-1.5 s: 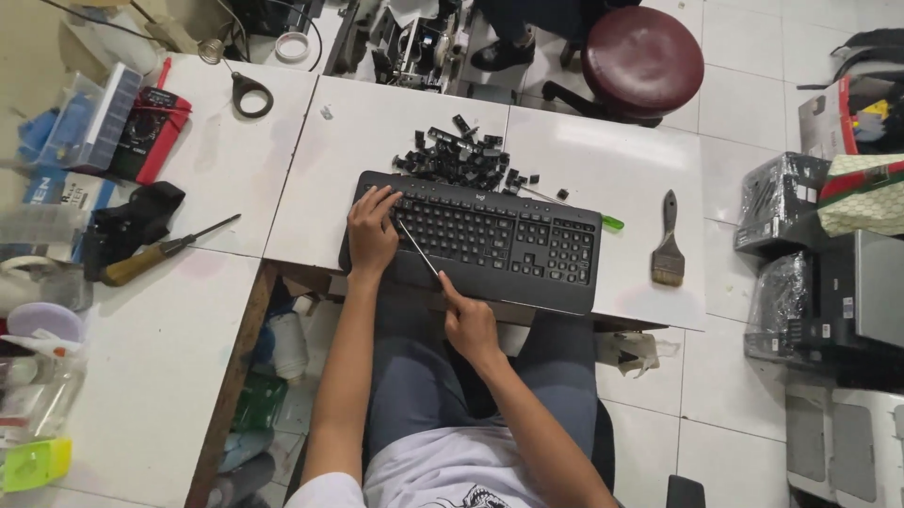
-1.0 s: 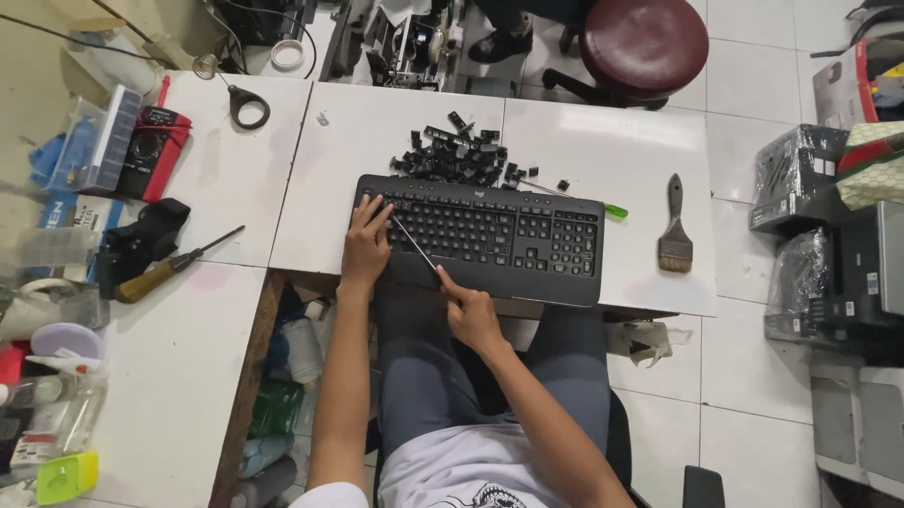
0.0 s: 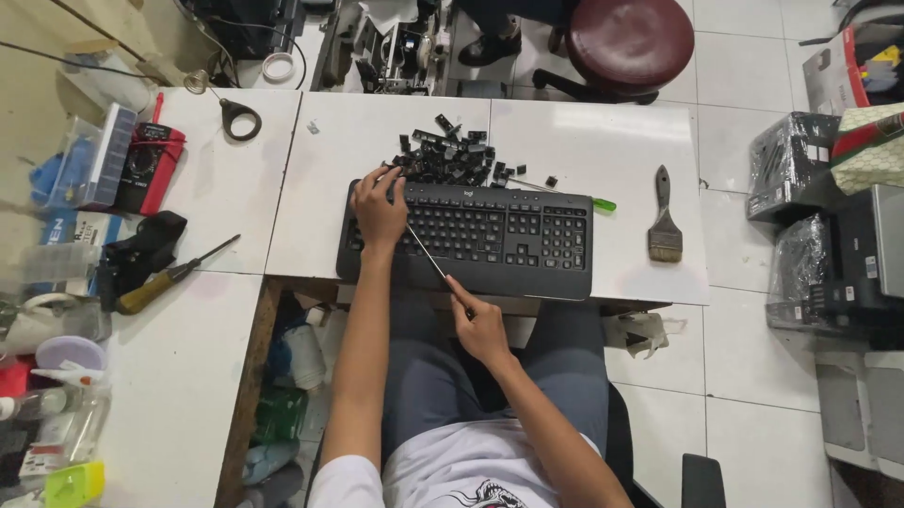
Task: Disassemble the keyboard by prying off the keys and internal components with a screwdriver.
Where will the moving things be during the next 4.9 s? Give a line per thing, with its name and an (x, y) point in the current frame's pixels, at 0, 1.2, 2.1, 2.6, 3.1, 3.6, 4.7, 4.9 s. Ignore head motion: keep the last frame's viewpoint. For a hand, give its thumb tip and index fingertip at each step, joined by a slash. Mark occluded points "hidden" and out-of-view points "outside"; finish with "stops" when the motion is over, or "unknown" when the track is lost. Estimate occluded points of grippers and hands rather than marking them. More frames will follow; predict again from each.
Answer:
long flathead screwdriver with dark handle: (439, 271) (401, 277) (428, 291) (456, 288) (533, 275) (548, 263) (581, 250) (578, 249)
left hand: (404, 179)/(399, 169) (359, 240)/(373, 216) (369, 221)/(373, 205) (421, 182)/(418, 161) (435, 223)/(433, 209) (436, 225)/(435, 213) stops
right hand: (456, 301)/(447, 276) (420, 309)/(406, 279) (447, 324)/(435, 297) (471, 319)/(463, 294) (540, 309)/(536, 282) (558, 295)/(551, 270) (607, 266)/(588, 251) (603, 267)/(586, 251)

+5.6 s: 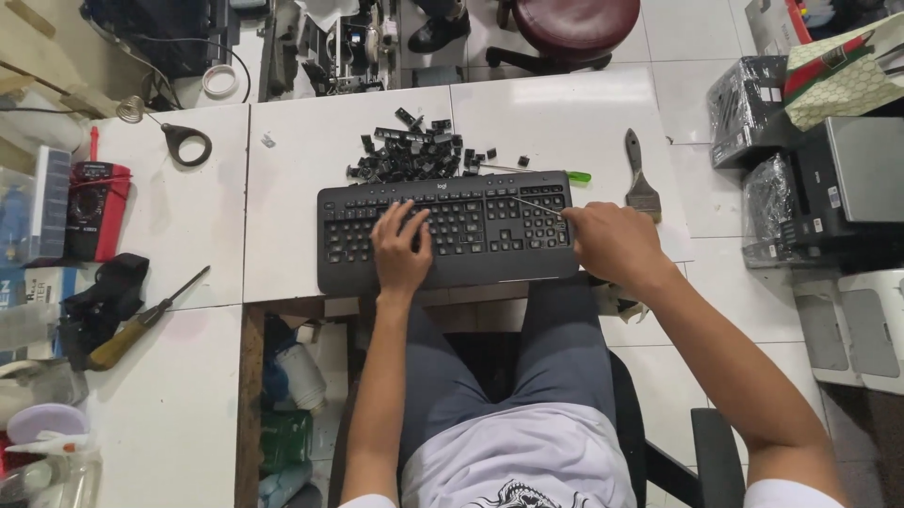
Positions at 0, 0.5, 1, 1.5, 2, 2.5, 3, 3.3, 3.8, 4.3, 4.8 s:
long flathead screwdriver with dark handle: (558, 213) (560, 207) (558, 226) (542, 253) (539, 248) (547, 244) (537, 238) (532, 245) (531, 246) (532, 245) (525, 232)
left hand: (425, 226)/(429, 211) (501, 200)/(513, 185) (510, 196)/(518, 186) (517, 193)/(520, 189) (499, 164)/(493, 151) (503, 193)/(508, 184) (500, 197)/(506, 185) (498, 191)/(504, 184) (498, 182)/(501, 183) (477, 163)/(472, 148) (486, 190)/(489, 179)
right hand: (577, 233)/(572, 228) (590, 234)/(571, 215) (576, 263)/(563, 233) (550, 293)/(544, 259) (548, 277)/(542, 253) (559, 271)/(549, 251) (544, 274)/(538, 245) (538, 288)/(534, 253) (538, 281)/(533, 248) (541, 273)/(534, 249) (535, 261)/(526, 240)

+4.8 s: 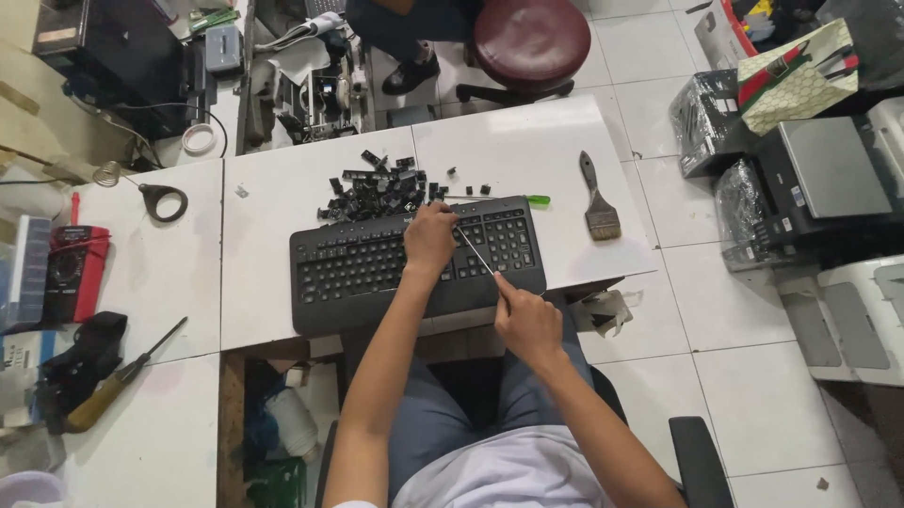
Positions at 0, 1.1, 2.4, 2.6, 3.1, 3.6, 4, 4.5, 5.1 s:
long flathead screwdriver with dark handle: (492, 272) hidden (476, 270) (475, 269) (476, 262) (473, 251) (476, 229) (473, 265) (471, 273)
left hand: (454, 232)/(456, 222) (441, 231)/(441, 233) (451, 222)/(457, 218) (450, 222)/(456, 217) (449, 221)/(455, 217) (447, 220)/(452, 216) (448, 222)/(455, 216) (448, 227)/(453, 217) (432, 197)/(432, 189)
right hand: (504, 301)/(494, 280) (449, 220)/(449, 220) (485, 305)/(476, 273) (482, 307)/(476, 273) (486, 292)/(476, 267) (486, 274)/(481, 254) (485, 237)/(484, 242) (484, 301)/(475, 271) (483, 301)/(474, 279)

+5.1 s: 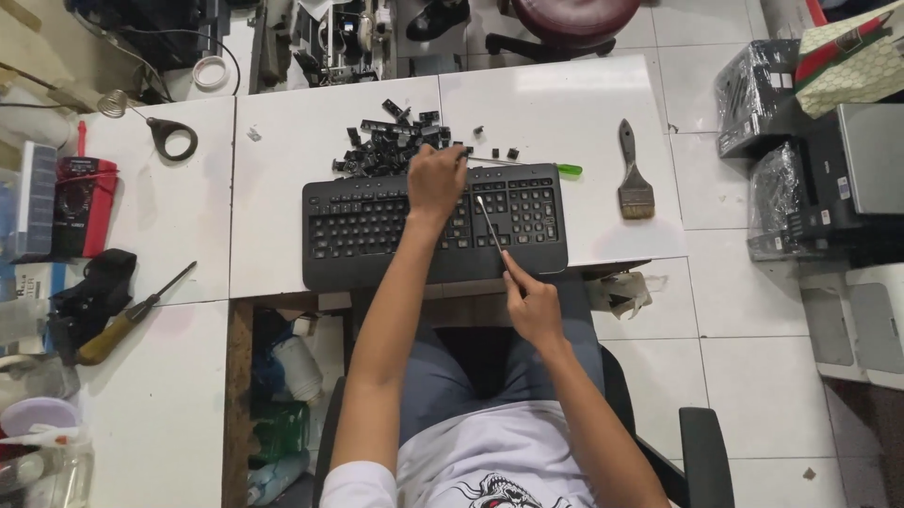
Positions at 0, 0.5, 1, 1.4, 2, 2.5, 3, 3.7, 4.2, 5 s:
long flathead screwdriver with dark handle: (500, 248) (494, 243) (477, 184) (476, 179) (492, 227) (490, 161) (476, 160) (493, 198) (504, 221) (489, 248)
left hand: (463, 161)/(463, 152) (455, 194)/(460, 185) (458, 195)/(460, 186) (456, 190)/(460, 180) (458, 190)/(463, 181) (454, 186)/(460, 172) (452, 189)/(463, 175) (447, 191)/(463, 177) (452, 191)/(465, 178) (458, 185)/(461, 183)
right hand: (509, 279)/(502, 254) (508, 271)/(495, 248) (492, 195)/(493, 191) (492, 167)/(498, 180) (506, 249)/(495, 233) (516, 194)/(510, 188) (507, 184)/(508, 189) (507, 215)/(512, 206) (521, 255)/(512, 221) (496, 276)/(490, 253)

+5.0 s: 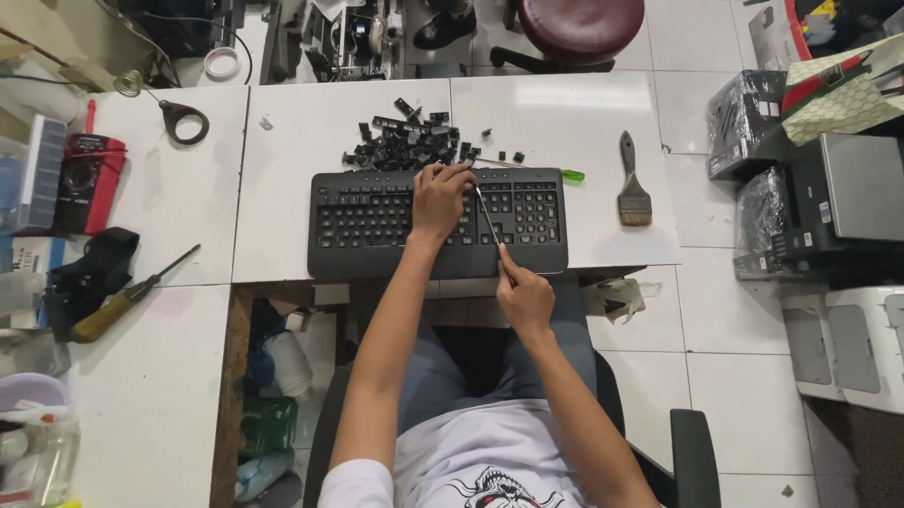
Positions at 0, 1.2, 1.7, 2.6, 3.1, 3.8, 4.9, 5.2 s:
long flathead screwdriver with dark handle: (497, 241) hidden (444, 156) (437, 201) (493, 222) (492, 235) (504, 214) (497, 226)
left hand: (469, 181)/(471, 180) (443, 182)/(448, 183) (458, 167)/(456, 169) (452, 170)/(451, 186) (458, 190)/(464, 181) stops
right hand: (502, 269)/(498, 246) (475, 163)/(473, 162) (452, 150)/(457, 167) (443, 198)/(453, 194) (510, 257)/(499, 227) (495, 259)/(491, 240) (524, 230)/(513, 229) (511, 248)/(500, 235)

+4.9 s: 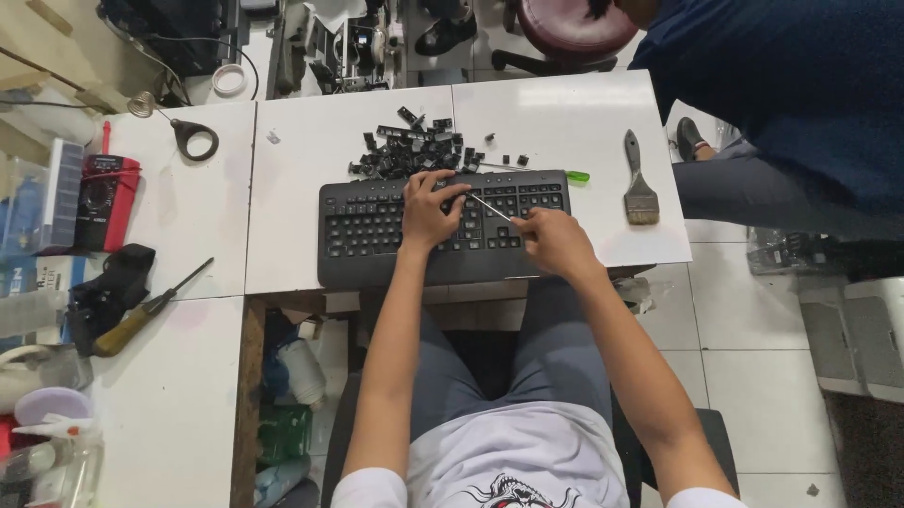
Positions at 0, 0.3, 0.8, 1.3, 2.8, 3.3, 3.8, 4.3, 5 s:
long flathead screwdriver with dark handle: (508, 219) (502, 231) (507, 244) (508, 244) (507, 230) (506, 227) (509, 238) stops
left hand: (461, 195)/(468, 187) (464, 194)/(467, 187) (464, 189)/(463, 194) (466, 193)/(463, 194) (469, 192)/(467, 192) (447, 157)/(444, 157) (430, 205)/(436, 193) (438, 208)/(443, 193) (454, 204)/(458, 197)
right hand: (529, 234)/(517, 233) (516, 253)/(505, 239) (514, 264)/(509, 247) (517, 263)/(511, 248) (518, 247)/(509, 233) (515, 246)/(509, 233) (524, 258)/(516, 242) (522, 245)/(512, 243) (524, 249)/(509, 237)

